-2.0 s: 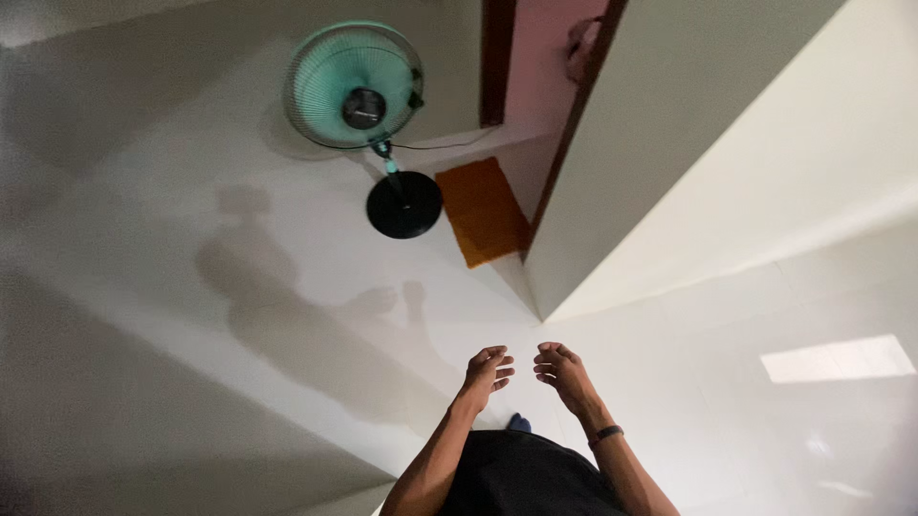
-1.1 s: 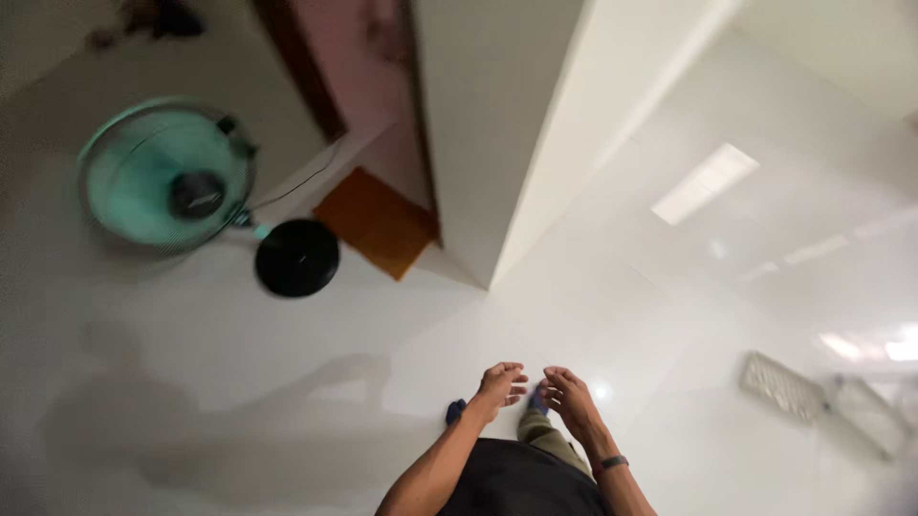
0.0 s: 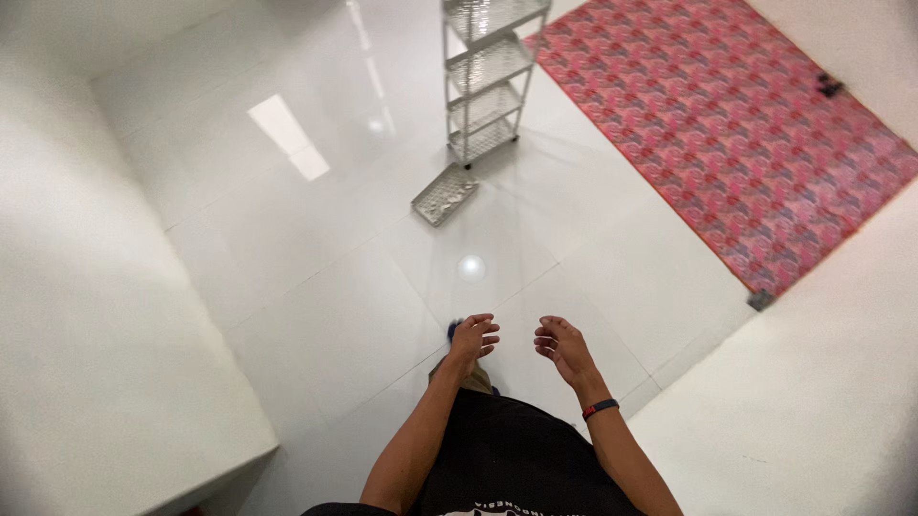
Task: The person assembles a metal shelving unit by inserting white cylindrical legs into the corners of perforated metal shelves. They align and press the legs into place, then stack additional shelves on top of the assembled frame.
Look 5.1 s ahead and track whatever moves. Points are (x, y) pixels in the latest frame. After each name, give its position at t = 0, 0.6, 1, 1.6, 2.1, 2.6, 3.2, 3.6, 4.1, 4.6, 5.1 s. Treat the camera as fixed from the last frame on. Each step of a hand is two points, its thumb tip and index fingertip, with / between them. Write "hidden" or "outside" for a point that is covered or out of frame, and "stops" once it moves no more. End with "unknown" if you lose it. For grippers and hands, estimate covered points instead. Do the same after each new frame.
white perforated shelving rack: (488, 79) (488, 79) (488, 79) (488, 79) (488, 79) (488, 79) (488, 79) (488, 79) (488, 79) (546, 219) (544, 219)
white cylindrical leg tube: hidden (515, 15) (515, 15) (515, 15) (577, 207) (588, 224) (603, 218) (644, 228) (650, 228) (660, 222) (651, 231)
left hand: (487, 320)/(492, 318) (547, 257)/(549, 257) (589, 256)/(592, 255) (606, 223)/(609, 215) (585, 235)/(594, 216) (596, 229)/(603, 221) (595, 218)/(601, 205) (631, 235)/(635, 221) (628, 248)/(624, 238) (612, 266)/(609, 250) (616, 259)/(613, 248)
right hand: (545, 320)/(542, 323) (606, 283)/(600, 284) (647, 284)/(640, 286) (663, 263)/(660, 262) (650, 243)/(654, 240) (635, 239)/(638, 224) (652, 223)/(650, 216) (640, 228)/(630, 225) (645, 226)/(635, 229) (651, 219)/(646, 224) (647, 225)/(648, 227)

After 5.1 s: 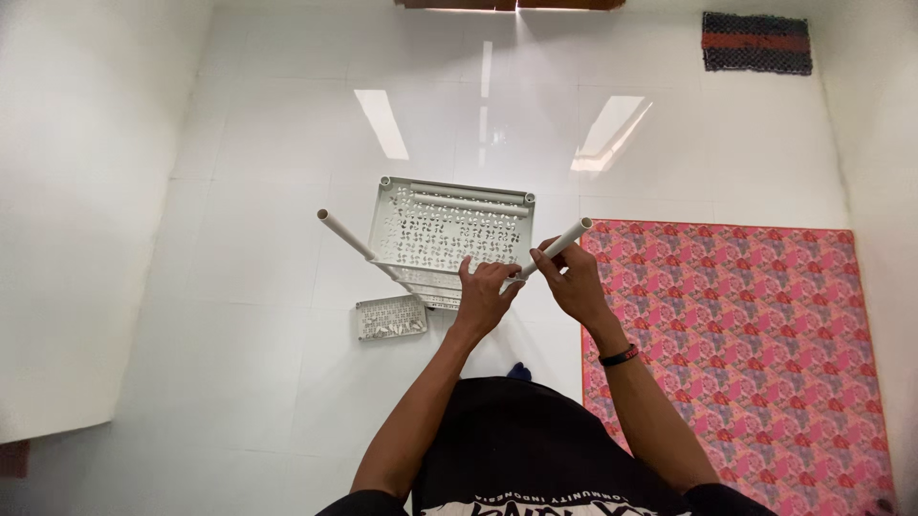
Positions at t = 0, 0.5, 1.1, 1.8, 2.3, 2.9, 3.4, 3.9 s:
white perforated shelving rack: (450, 241) (453, 239) (455, 237) (457, 242) (479, 238) (502, 245) (505, 248) (507, 251)
white cylindrical leg tube: (552, 251) (532, 259) (543, 258) (550, 261) (571, 257) (607, 259) stops
white cylindrical leg tube: (347, 236) (347, 236) (347, 236) (347, 236) (347, 236) (406, 224) (416, 236) (424, 241)
left hand: (521, 285)/(517, 273) (528, 280)/(523, 276) (530, 280)/(528, 269) (535, 287)/(531, 274) (413, 268)/(381, 253) (440, 251)/(433, 242) (446, 263)/(437, 253) (448, 264)/(440, 256)
right hand: (535, 254)/(540, 253) (515, 262)/(525, 259) (524, 241)/(532, 265) (532, 244)/(541, 269) (533, 255)/(574, 232) (562, 268)/(572, 252) (570, 270)/(572, 260) (568, 272)/(595, 251)

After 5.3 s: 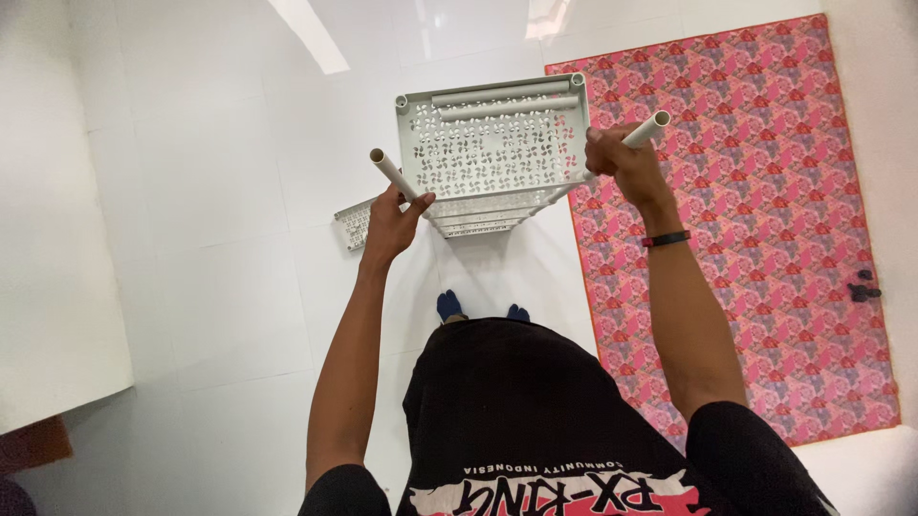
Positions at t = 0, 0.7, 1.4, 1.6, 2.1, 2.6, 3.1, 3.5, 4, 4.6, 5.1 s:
white perforated shelving rack: (492, 155) (497, 152) (496, 152) (498, 153) (498, 150) (498, 151) (501, 155) (501, 158) (507, 148) stops
white cylindrical leg tube: (394, 176) (400, 180) (403, 182) (402, 184) (406, 182) (406, 181) (407, 185) (415, 185) (417, 178) (423, 175) (426, 170)
right hand: (593, 129)/(616, 166) (597, 136)/(621, 167) (602, 133)/(615, 171) (618, 130)/(615, 172) (599, 134)/(618, 166) (595, 139)/(607, 171) (617, 129)/(611, 168) (520, 172)/(566, 150) (381, 185)/(428, 195) (388, 190)/(425, 196) (397, 158)/(423, 189)

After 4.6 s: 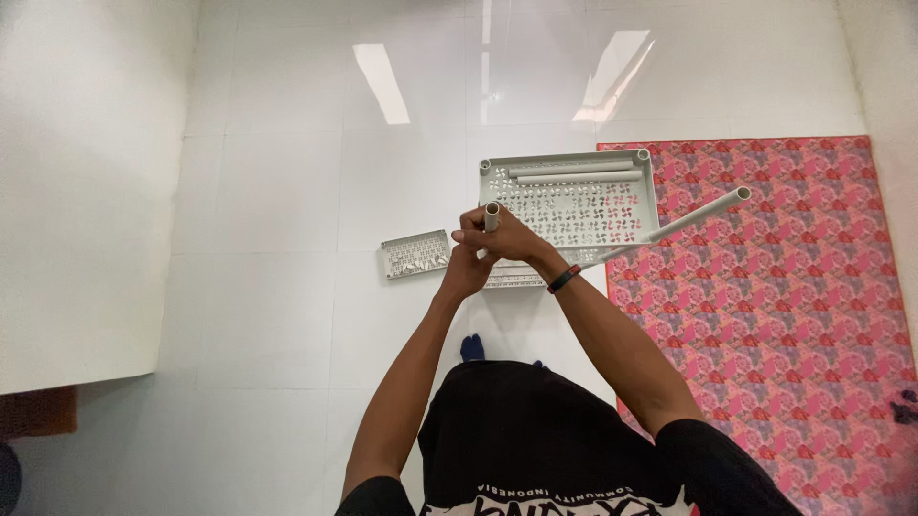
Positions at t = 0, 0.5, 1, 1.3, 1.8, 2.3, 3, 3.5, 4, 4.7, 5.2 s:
white perforated shelving rack: (565, 212) (566, 211) (568, 212) (570, 211) (564, 214) (555, 217) (559, 213) (570, 214) (563, 230) (570, 248) (578, 248)
white cylindrical leg tube: (696, 216) (696, 216) (696, 216) (696, 216) (696, 216) (703, 226) (716, 293) stops
white cylindrical leg tube: (489, 226) (495, 220) (496, 218) (494, 217) (496, 225) (497, 219) (498, 205) (508, 207) (498, 258) stops
white cylindrical leg tube: (578, 178) (578, 178) (578, 178) (578, 178) (578, 178) (578, 178) (578, 178) (592, 174) (582, 198) (540, 164) (535, 160)
left hand: (496, 252)/(491, 244) (493, 252)/(492, 241) (496, 252)/(495, 239) (497, 253)/(493, 240) (508, 241)/(487, 215) (499, 238)/(495, 228) (502, 236)/(494, 222) (511, 239)/(500, 215) (467, 267)/(483, 237) (491, 207)/(486, 185) (501, 209)/(502, 191)
right hand: (455, 235)/(486, 245) (466, 208)/(485, 239) (465, 210)/(488, 240) (475, 201)/(488, 239) (562, 239)/(574, 245) (657, 213)/(665, 234) (645, 227)/(681, 239) (594, 194)/(595, 176) (572, 207)/(573, 192) (531, 170)/(539, 160) (527, 169)/(536, 159)

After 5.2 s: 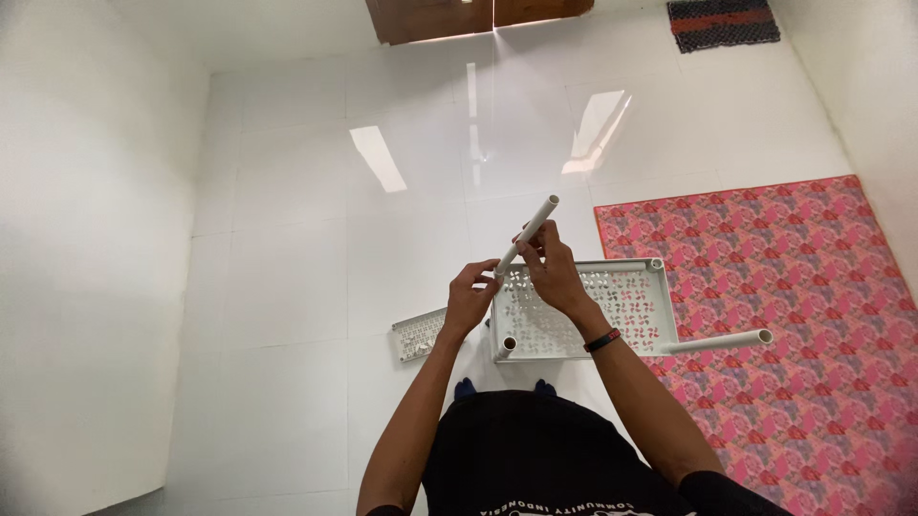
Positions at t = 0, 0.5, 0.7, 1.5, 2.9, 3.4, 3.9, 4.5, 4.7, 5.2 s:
white cylindrical leg tube: (526, 235) (503, 254) stops
left hand: (500, 279)/(499, 262) (506, 281)/(504, 268) (507, 283)/(505, 269) (506, 282)/(505, 267) (509, 278)/(502, 270) (508, 282)/(512, 271) (511, 277)/(513, 283) (507, 283)/(508, 279) (509, 281)/(510, 280) (512, 291)/(506, 268)
right hand: (520, 243)/(528, 233) (503, 261)/(506, 249) (503, 265)/(501, 257) (476, 241)/(501, 261) (485, 241)/(505, 271) (475, 251)/(505, 273) (470, 261)/(501, 272) (471, 251)/(500, 269) (472, 259)/(501, 272) (480, 237)/(501, 268)

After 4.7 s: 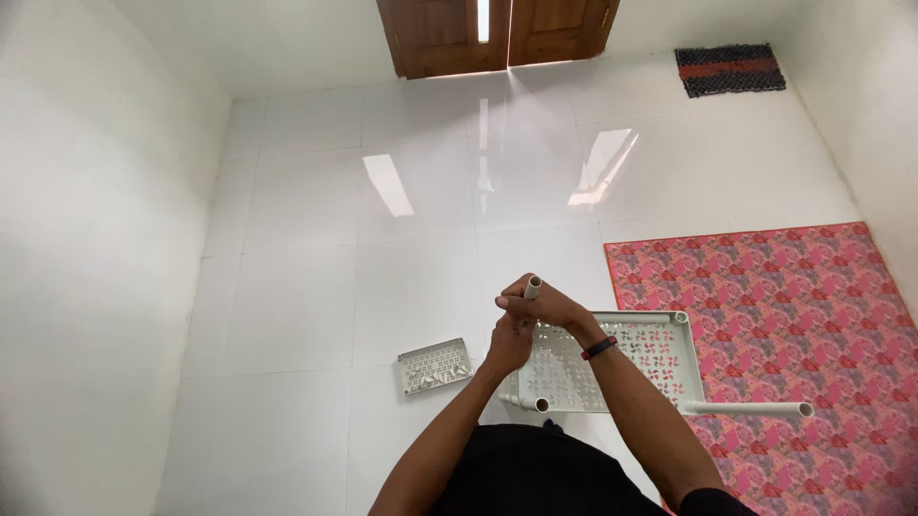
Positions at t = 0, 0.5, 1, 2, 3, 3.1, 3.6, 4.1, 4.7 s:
left hand: (530, 320)/(530, 318) (533, 330)/(527, 306) (535, 323)/(528, 299) (541, 328)/(534, 307) (536, 322)/(534, 314) (535, 318)/(532, 317) (537, 327)/(533, 313) (529, 326)/(527, 327) (534, 326)/(529, 313)
right hand: (497, 299)/(526, 312) (505, 277)/(525, 309) (509, 281)/(531, 309) (518, 273)/(528, 309) (506, 283)/(528, 313) (501, 299)/(525, 313) (511, 280)/(527, 312) (496, 300)/(531, 312) (502, 279)/(522, 309)

